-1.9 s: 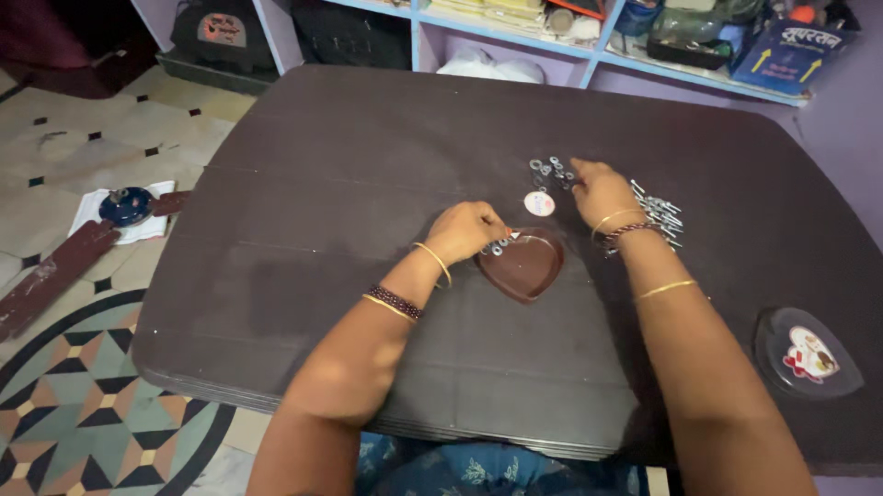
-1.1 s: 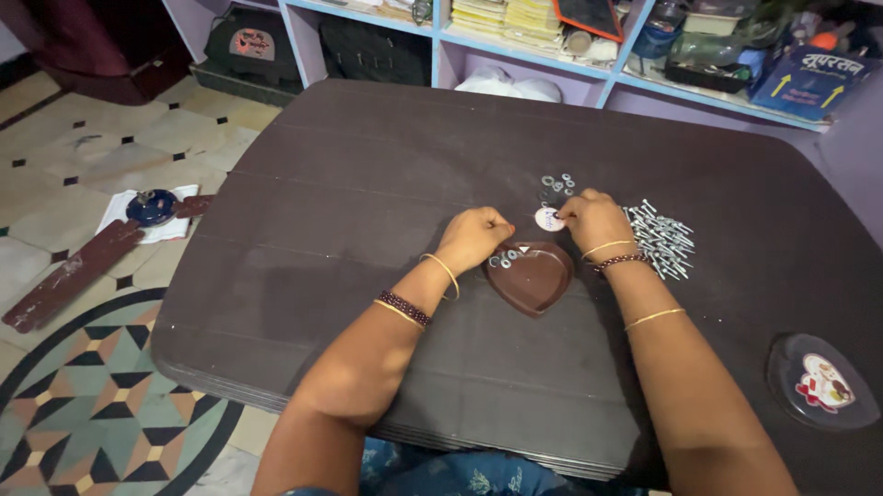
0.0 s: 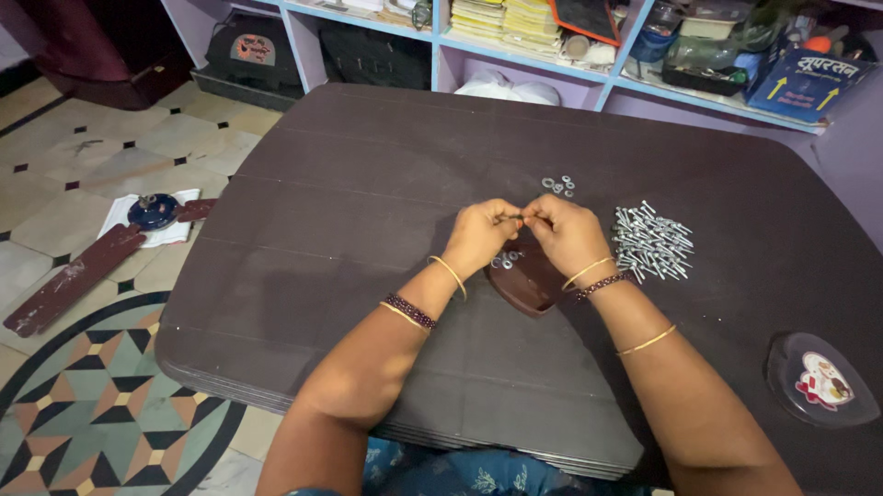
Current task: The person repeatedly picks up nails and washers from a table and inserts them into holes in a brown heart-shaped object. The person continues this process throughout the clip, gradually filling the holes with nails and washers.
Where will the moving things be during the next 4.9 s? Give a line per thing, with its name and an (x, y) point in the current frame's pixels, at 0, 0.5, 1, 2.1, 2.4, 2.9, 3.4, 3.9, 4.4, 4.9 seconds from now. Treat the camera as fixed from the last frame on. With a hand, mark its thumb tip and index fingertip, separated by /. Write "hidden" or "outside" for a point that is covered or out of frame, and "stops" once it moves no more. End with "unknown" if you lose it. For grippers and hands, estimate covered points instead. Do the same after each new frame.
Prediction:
small dark metal washer: (521, 216) (528, 225) (511, 250) hidden hidden hidden (522, 215) (531, 231) (513, 256) (504, 255)
left hand: (516, 222)/(520, 216) (496, 212)/(491, 218) (493, 211)/(493, 217) (502, 223)/(497, 229) (501, 222)/(496, 229) (497, 218)/(495, 224) (519, 211)/(516, 220) (509, 247)/(506, 236) (502, 241)/(503, 236) (499, 240)/(501, 238)
right hand: (530, 218)/(529, 211) (534, 230)/(530, 219) (523, 249)/(517, 245) (503, 270)/(501, 266) (501, 267)/(502, 262) (499, 260)/(514, 252) (526, 224)/(527, 204) (537, 233)/(537, 223) (529, 258)/(523, 254) (515, 258)/(511, 252)

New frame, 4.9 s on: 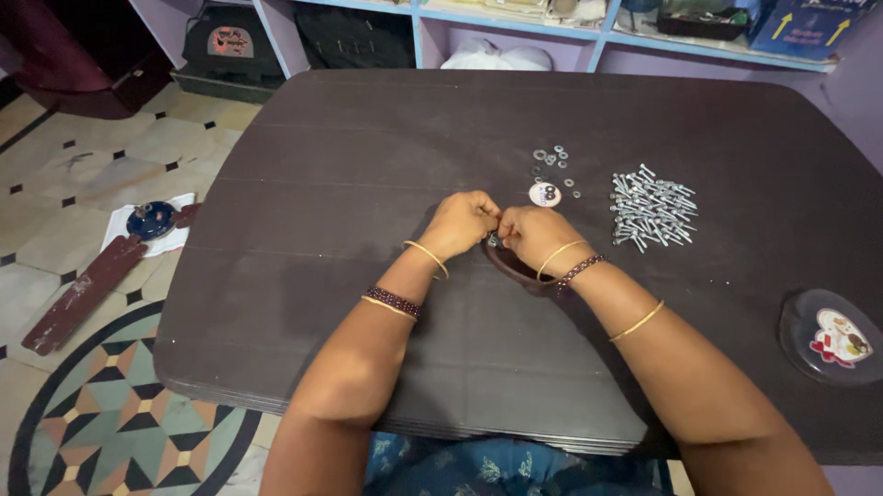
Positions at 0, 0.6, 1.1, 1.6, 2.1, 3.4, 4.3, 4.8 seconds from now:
small silver washer: (577, 194) (577, 194) (573, 191) (570, 188) (565, 193) (498, 245) (490, 240) (490, 241)
left hand: (492, 222)/(494, 219) (474, 194)/(476, 190) (514, 212)/(513, 212) (509, 214)/(510, 214) (508, 214)/(509, 216) (496, 223)/(501, 214) stops
right hand: (509, 239)/(505, 233) (597, 171)/(593, 165) (579, 202)/(571, 198) (579, 200)/(578, 197) (575, 207)/(576, 196) (506, 248)/(506, 239) (493, 246)/(509, 235) (495, 247)/(504, 242)

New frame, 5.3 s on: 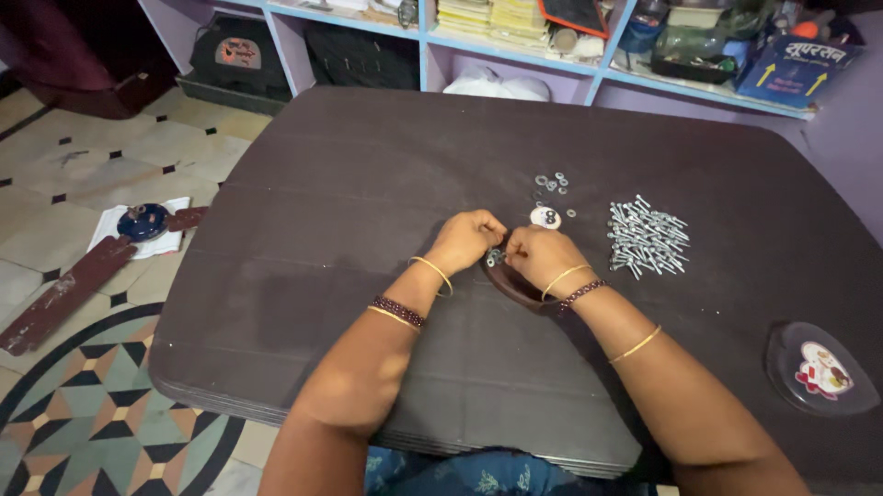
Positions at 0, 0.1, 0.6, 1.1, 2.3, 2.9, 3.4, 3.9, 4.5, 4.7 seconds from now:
silver nail: hidden hidden hidden hidden hidden (610, 262) (607, 264) (611, 268) (597, 254) (539, 250)
left hand: (499, 236)/(500, 232) (499, 235)/(498, 232) (497, 231)/(500, 229) (496, 232)/(497, 231) (502, 240)/(496, 237) (563, 276)/(565, 256) (559, 281)/(563, 268) (530, 244)/(534, 234) (478, 235)/(494, 230) (481, 243)/(494, 225)
right hand: (508, 259)/(513, 254) (508, 257)/(511, 250) (516, 245)/(516, 237) (508, 246)/(505, 243) (640, 199)/(637, 188) (615, 266)/(607, 254) (615, 270)/(598, 257) (615, 269)/(610, 263) (596, 245)/(592, 237) (542, 254)/(537, 242)

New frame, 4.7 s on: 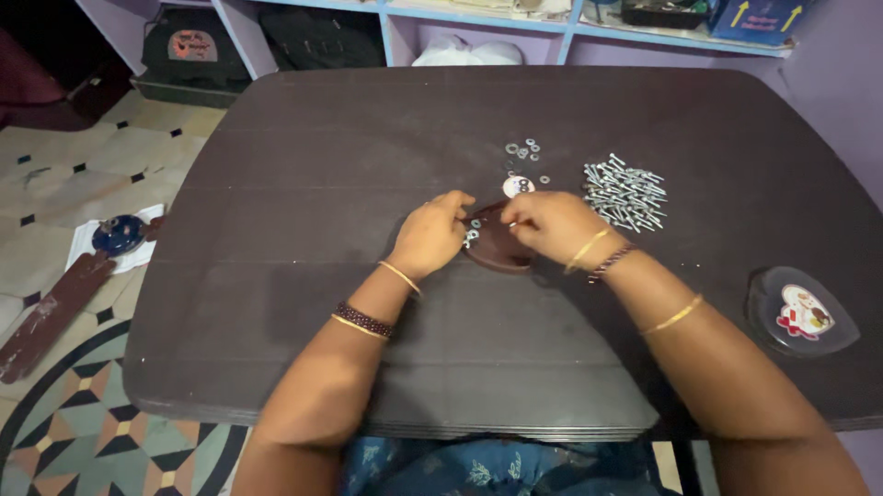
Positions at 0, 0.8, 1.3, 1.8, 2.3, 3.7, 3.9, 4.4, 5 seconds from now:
silver nail: (513, 225) (489, 254) (479, 254) hidden hidden hidden hidden hidden hidden
silver nail: hidden (608, 245) (608, 245) (608, 245) (608, 245) (529, 224) (512, 219) (502, 250) (481, 250)
left hand: (455, 223)/(467, 203) (462, 225)/(463, 213) (463, 222)/(463, 213) (469, 212)/(456, 195) (549, 282)/(550, 229) (522, 229)/(518, 219) (509, 219)/(497, 221) (475, 235)/(473, 234) (478, 252)/(474, 235)
right hand: (517, 229)/(511, 217) (504, 252)/(488, 248) (492, 259)/(481, 254) (549, 221)/(542, 206) (611, 235)/(606, 230) (547, 226)/(541, 207) (522, 233)/(526, 226) (511, 254)/(509, 244) (485, 258)/(485, 250)

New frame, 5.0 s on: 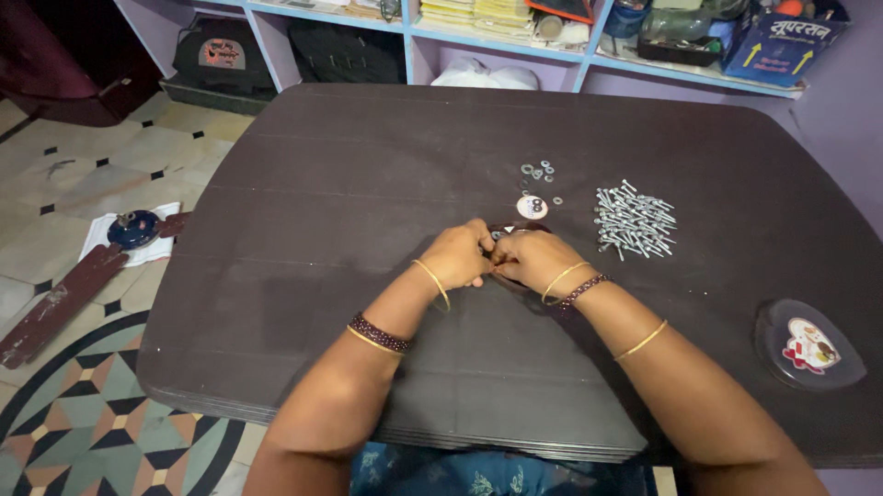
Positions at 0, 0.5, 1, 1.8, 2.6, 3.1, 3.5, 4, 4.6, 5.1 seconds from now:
silver nail: hidden hidden hidden hidden hidden (595, 244) (590, 242) (582, 237) (594, 231) (549, 220)
left hand: (490, 265)/(486, 248) (492, 254)/(480, 255) (487, 259)/(480, 263) (484, 255)/(485, 250) (478, 236)/(483, 212) (487, 238)/(492, 217) (491, 241)/(496, 216) (495, 239)/(500, 215) (496, 237)/(502, 215) (478, 230)/(500, 216)
right hand: (497, 271)/(497, 263) (500, 267)/(499, 258) (499, 265)/(501, 252) (518, 255)/(510, 237) (616, 246)/(607, 235) (600, 244)/(593, 238) (595, 241)/(591, 238) (588, 237)/(582, 233) (597, 235)/(585, 225) (555, 229)/(551, 208)

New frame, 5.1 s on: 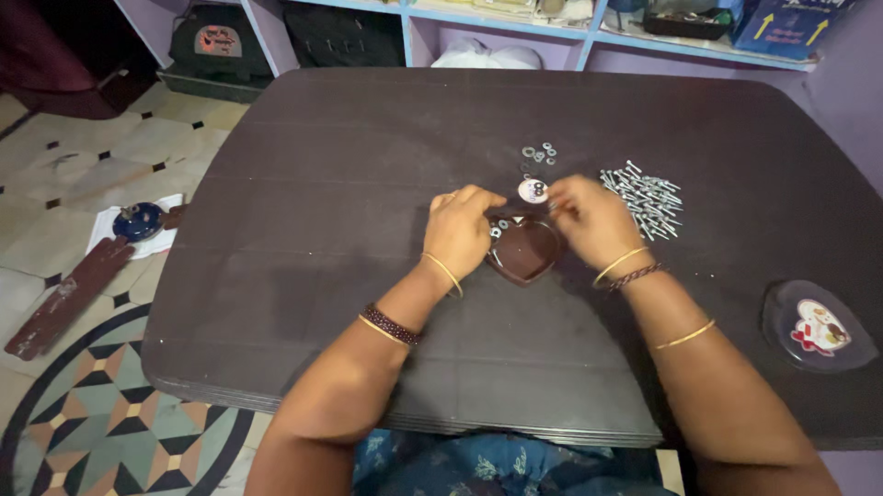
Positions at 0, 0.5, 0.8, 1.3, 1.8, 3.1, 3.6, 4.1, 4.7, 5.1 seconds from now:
silver nail: (552, 204) (506, 253) hidden hidden hidden hidden hidden hidden hidden hidden
silver nail: (590, 219) (590, 219) (587, 218) (583, 216) (577, 202) (511, 245) (514, 252) hidden hidden hidden
silver nail: hidden hidden hidden hidden hidden (616, 236) (613, 234) (609, 231) (538, 232) (510, 245)
left hand: (479, 216)/(501, 201) (481, 215)/(496, 216) (505, 253)/(511, 251) (502, 254)/(503, 254) (492, 226)/(502, 226) (491, 235)/(493, 239) (502, 250)/(520, 244) (500, 253)/(505, 254) (503, 248)/(503, 248) (500, 245)/(498, 245)
right hand: (558, 212)/(553, 192) (510, 240)/(505, 226) (574, 210)/(567, 199) (586, 219)/(587, 214) (577, 207)/(586, 203) (524, 249)/(515, 240) (570, 222)/(568, 210) (612, 237)/(622, 232) (543, 240)/(554, 238) (515, 250)/(522, 250)

